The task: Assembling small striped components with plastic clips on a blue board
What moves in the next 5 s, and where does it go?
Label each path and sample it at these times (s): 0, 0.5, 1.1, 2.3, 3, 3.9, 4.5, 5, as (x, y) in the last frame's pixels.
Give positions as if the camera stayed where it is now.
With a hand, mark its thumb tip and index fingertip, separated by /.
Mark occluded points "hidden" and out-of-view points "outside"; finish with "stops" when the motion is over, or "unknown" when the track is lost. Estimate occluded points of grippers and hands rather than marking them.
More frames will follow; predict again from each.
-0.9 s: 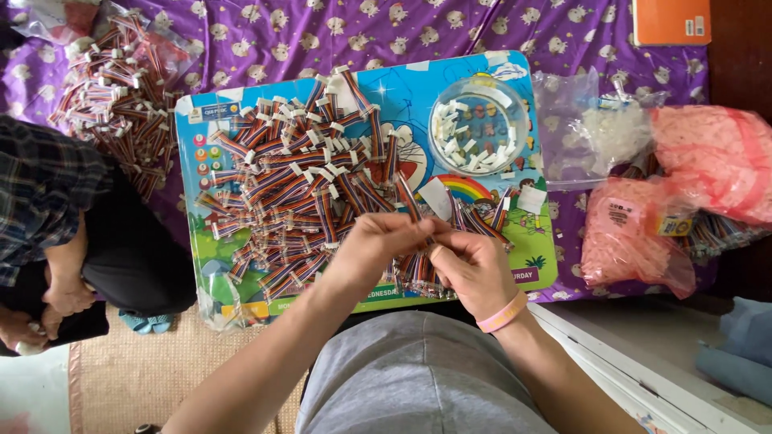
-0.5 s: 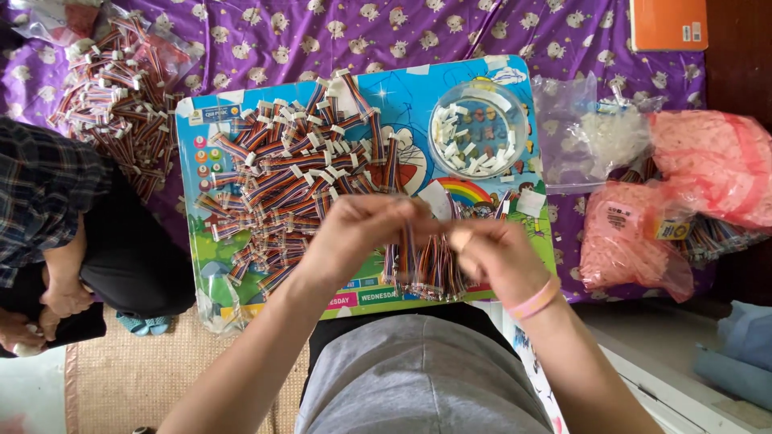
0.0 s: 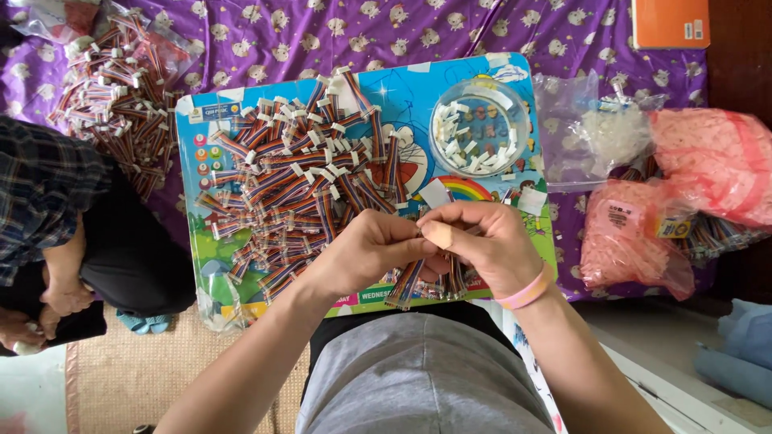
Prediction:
striped ribbon cable: (408, 280) (410, 263) (388, 265) (405, 265) (394, 266) (399, 257) (401, 250) (402, 246)
white plastic connector clip: hidden hidden (419, 229) (431, 256) (429, 258) (429, 258) (426, 248) (425, 244)
left hand: (437, 247)/(433, 271) (439, 234)/(444, 252) (415, 237)/(424, 247) (418, 265)/(425, 275) (415, 269)/(417, 274) (414, 256)/(417, 261) (418, 247)/(417, 264) (425, 243)/(419, 260)
right hand: (419, 235)/(411, 231) (435, 212)/(428, 213) (445, 222)/(432, 206) (440, 255)/(428, 246) (441, 263)/(430, 246) (430, 259)/(428, 250) (426, 253)/(427, 244) (430, 254)/(425, 243)

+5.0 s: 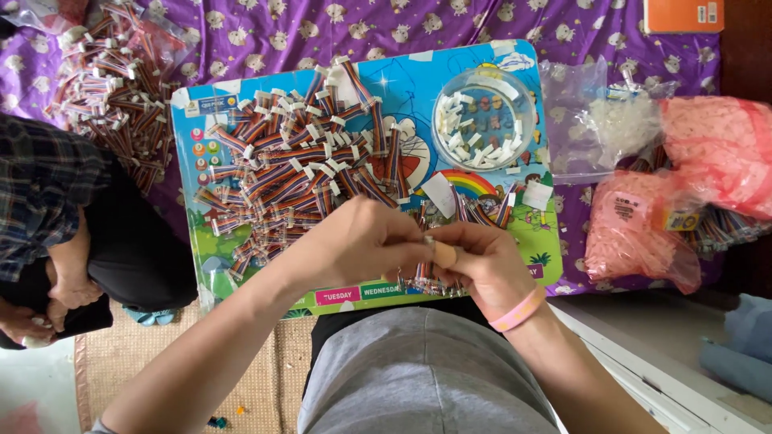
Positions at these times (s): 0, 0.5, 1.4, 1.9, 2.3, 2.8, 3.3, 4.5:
striped ribbon cable: (404, 246) (408, 245) (405, 249) (404, 250) (408, 242) (409, 238) (381, 129) (381, 129)
white plastic connector clip: (428, 242) (431, 244) (428, 247) (427, 250) (429, 243) (429, 236) (399, 114) (399, 114)
left hand: (428, 245)/(422, 262) (422, 235)/(420, 255) (413, 244)/(419, 255) (417, 243)/(421, 260) (420, 244)/(417, 253) (420, 236)/(416, 253) (396, 252)/(378, 257) (428, 255)/(436, 259)
right hand: (433, 253)/(428, 241) (434, 247)/(430, 234) (424, 249)/(425, 239) (423, 253)/(424, 244) (429, 245)/(427, 235) (430, 239)/(429, 230) (466, 222)/(456, 228) (439, 267)/(434, 277)

